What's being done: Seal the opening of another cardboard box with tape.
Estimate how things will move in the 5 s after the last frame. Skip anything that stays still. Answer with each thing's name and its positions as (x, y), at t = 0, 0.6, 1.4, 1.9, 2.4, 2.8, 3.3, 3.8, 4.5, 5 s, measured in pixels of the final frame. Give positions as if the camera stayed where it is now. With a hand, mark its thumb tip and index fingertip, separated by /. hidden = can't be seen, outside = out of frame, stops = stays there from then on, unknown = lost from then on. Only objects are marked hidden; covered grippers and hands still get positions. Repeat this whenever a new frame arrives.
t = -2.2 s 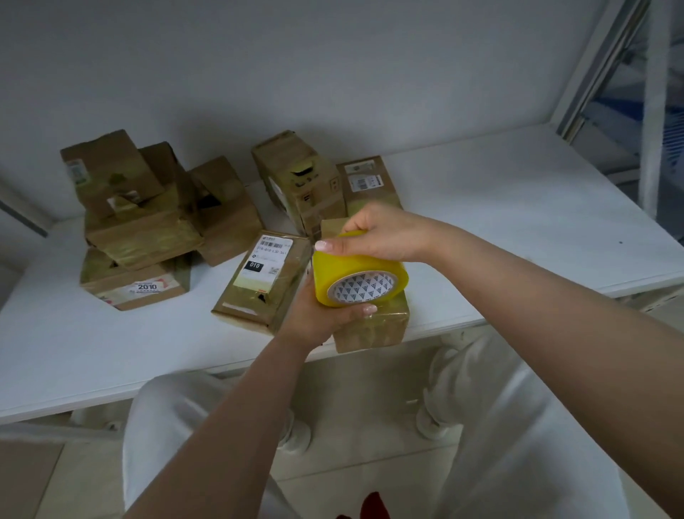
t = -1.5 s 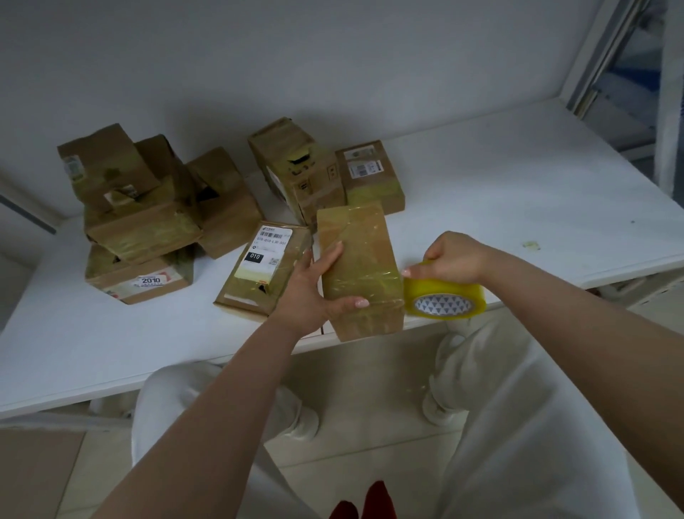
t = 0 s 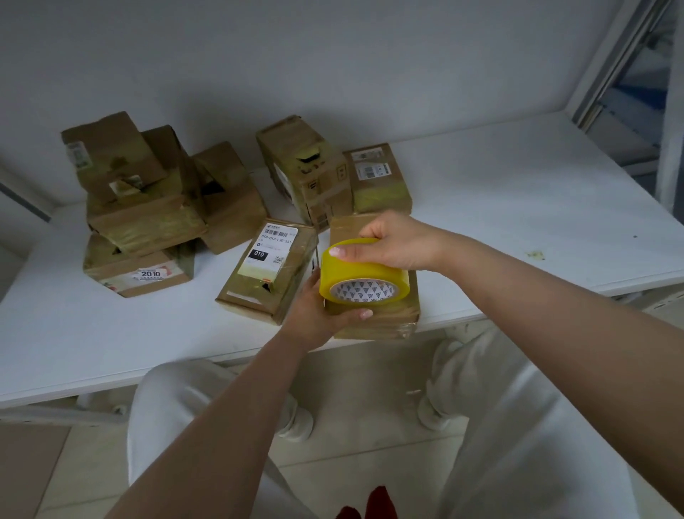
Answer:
yellow tape roll: (363, 275) (465, 305) (460, 304) (411, 255) (370, 268) (459, 270) (460, 305) (460, 306) (359, 280) (461, 280)
plain brown taped cardboard box: (374, 284) (375, 272) (371, 265) (395, 275) (377, 291) (375, 274) (378, 273) (374, 268) (357, 275) (361, 274)
left hand: (373, 311)/(353, 272) (375, 312)/(348, 253) (424, 315)/(371, 239) (391, 299)/(361, 256) (378, 312)/(362, 273) (378, 307)/(360, 249) (381, 307)/(363, 248) (424, 323)/(421, 250) (349, 320)/(339, 274) (355, 312)/(339, 256)
right hand: (327, 251)/(361, 261) (416, 281)/(444, 288) (419, 272)/(444, 289) (380, 218)/(387, 232) (330, 244)/(356, 251) (390, 238)/(441, 246) (417, 279)/(445, 289) (417, 282)/(452, 291) (336, 263)/(338, 268) (401, 259)/(441, 266)

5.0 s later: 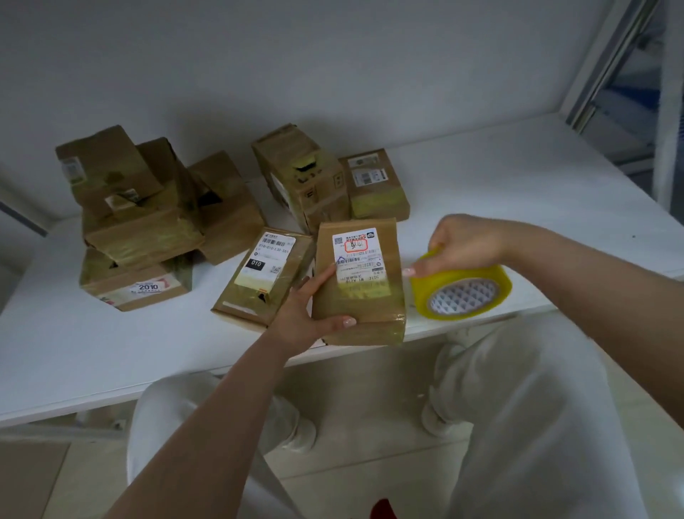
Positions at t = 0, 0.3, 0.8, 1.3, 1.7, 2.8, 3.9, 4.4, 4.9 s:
yellow tape roll: (461, 288) (455, 317) (448, 320) (445, 277) (432, 260) (468, 274) (445, 276) (376, 288) (492, 268)
plain brown taped cardboard box: (360, 282) (361, 281) (360, 277) (354, 270) (369, 270) (364, 269) (366, 261) (381, 285) (384, 277)
left hand: (356, 322)/(337, 265) (355, 321)/(338, 265) (410, 335)/(400, 256) (389, 307)/(376, 250) (386, 306)/(357, 250) (356, 300)/(347, 252) (405, 305)/(396, 243) (382, 322)/(355, 273) (381, 319)/(360, 261)
right hand: (400, 268)/(440, 273) (409, 294)/(442, 305) (407, 297)/(443, 305) (413, 245)/(425, 255) (394, 236)/(400, 244) (410, 245)/(438, 254) (420, 236)/(423, 255) (334, 270)/(352, 279) (437, 242)/(464, 255)

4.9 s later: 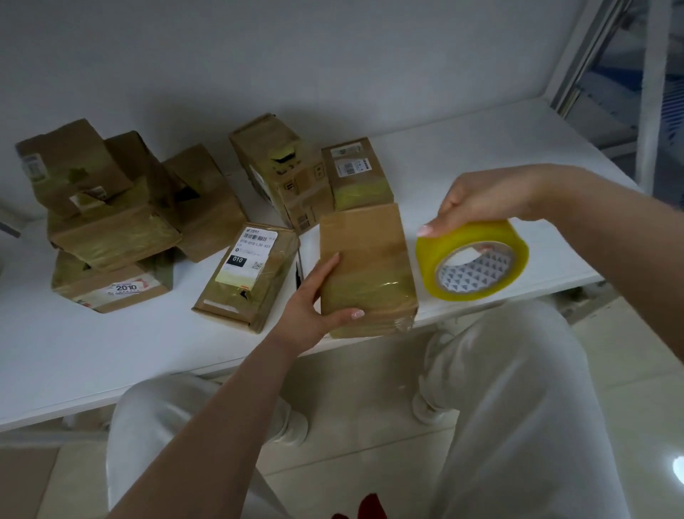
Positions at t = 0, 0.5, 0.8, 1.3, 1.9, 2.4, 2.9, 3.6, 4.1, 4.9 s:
yellow tape roll: (471, 259) (470, 295) (457, 305) (454, 322) (489, 334) (468, 323) (462, 321) (467, 331) stops
black utility knife: (298, 276) (298, 276) (298, 276) (298, 276) (298, 276) (298, 276) (303, 281) (289, 282) (398, 295) (446, 298)
left hand: (363, 314)/(341, 255) (361, 315)/(342, 256) (358, 314)/(344, 254) (405, 283)/(393, 243) (403, 282)/(390, 242) (370, 257)/(361, 224) (293, 302)/(289, 292) (291, 254)/(318, 270) (369, 278)/(378, 265) (394, 294)/(385, 301)
right hand: (415, 234)/(444, 246) (433, 275)/(452, 284) (426, 284)/(441, 294) (425, 301)/(442, 308) (421, 300)/(440, 306) (425, 286)/(429, 292) (422, 291)/(424, 294) (425, 290)/(430, 297) (422, 286)/(429, 294) (433, 284)/(433, 292)

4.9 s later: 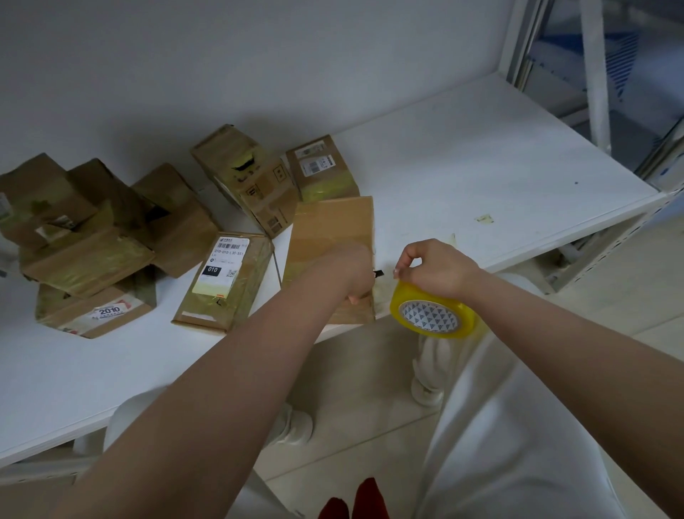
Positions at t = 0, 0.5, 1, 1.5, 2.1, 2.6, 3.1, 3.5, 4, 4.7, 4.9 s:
yellow tape roll: (433, 309) (450, 303) (442, 299) (441, 293) (441, 242) (476, 235) (471, 231) (464, 230) (460, 232) (425, 237) (425, 237)
plain brown taped cardboard box: (330, 253) (330, 253) (330, 253) (330, 253) (330, 253) (330, 253) (330, 253) (330, 253) (330, 253) (325, 260) (326, 236)
black utility knife: (375, 274) (365, 256) (354, 246) (331, 240) (368, 200) (415, 202) (398, 226) (393, 232) (394, 226) (382, 254) (382, 254)
left hand: (359, 281)/(354, 290) (357, 254)/(364, 267) (370, 266)/(348, 247) (360, 226)/(350, 249) (393, 207)/(382, 219) (408, 218)/(403, 216) (408, 235)/(393, 238) (408, 241)/(377, 237) (400, 242)/(385, 233) (298, 273)/(280, 276) (290, 245)/(293, 254)
right hand: (395, 266)/(396, 274) (421, 255)/(426, 258) (416, 253)/(417, 256) (411, 243)/(411, 250) (436, 210)/(429, 205) (443, 205)/(454, 212) (435, 209)/(439, 213) (422, 210)/(434, 214) (433, 210)/(446, 197) (336, 259)/(359, 274) (338, 232)/(361, 249)

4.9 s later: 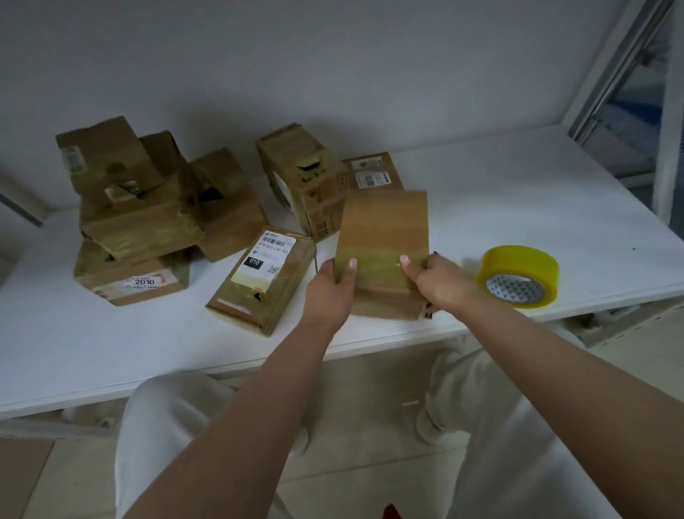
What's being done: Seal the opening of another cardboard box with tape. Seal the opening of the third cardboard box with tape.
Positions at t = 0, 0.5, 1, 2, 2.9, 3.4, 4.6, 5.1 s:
plain brown taped cardboard box: (383, 253) (400, 163) (378, 152) (377, 159) stops
flat cardboard box with 010 label: (262, 279) (262, 279) (262, 279) (269, 279) (349, 306) stops
left hand: (351, 255)/(347, 264) (362, 171)/(362, 176) (357, 189)/(354, 169) (249, 294)/(221, 282) (331, 352)/(314, 327) (348, 359)/(345, 328) (367, 370)/(359, 318) (376, 326)/(369, 285)
right hand: (400, 251)/(415, 273) (422, 157)/(421, 169) (401, 169)/(403, 160) (305, 272)/(314, 265) (394, 342)/(391, 321) (369, 362)/(371, 321) (369, 372)/(364, 324) (456, 238)/(477, 240)

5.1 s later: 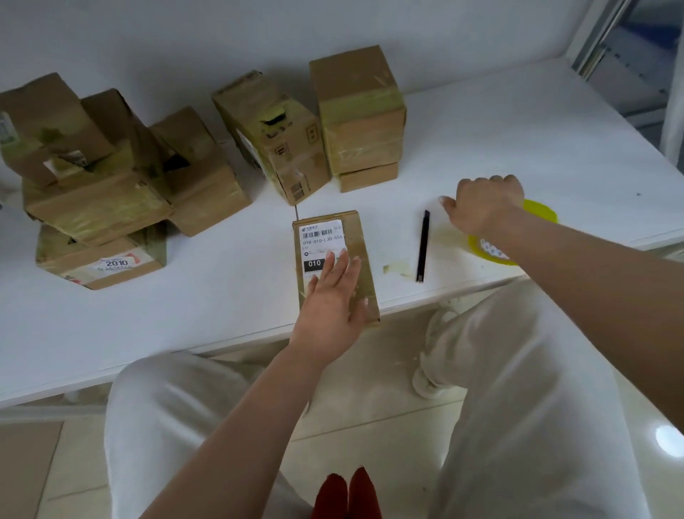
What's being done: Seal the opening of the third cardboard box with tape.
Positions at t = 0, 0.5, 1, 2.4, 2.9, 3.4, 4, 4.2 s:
yellow tape roll: (513, 232) (493, 248) (508, 252) (412, 290) (410, 287) (414, 295) (435, 304) (438, 302)
left hand: (364, 295)/(355, 252) (356, 300)/(347, 261) (349, 310)/(335, 275) (336, 285)/(322, 295) (323, 291)/(295, 291) (393, 323)/(361, 267) (376, 303)/(365, 264) (374, 233)/(381, 231)
right hand: (447, 195)/(470, 196) (475, 239)/(474, 244) (466, 225)/(475, 224) (357, 287)/(373, 274) (355, 288)/(368, 271) (361, 277)/(378, 274) (384, 278)/(394, 278) (390, 280)/(396, 282)

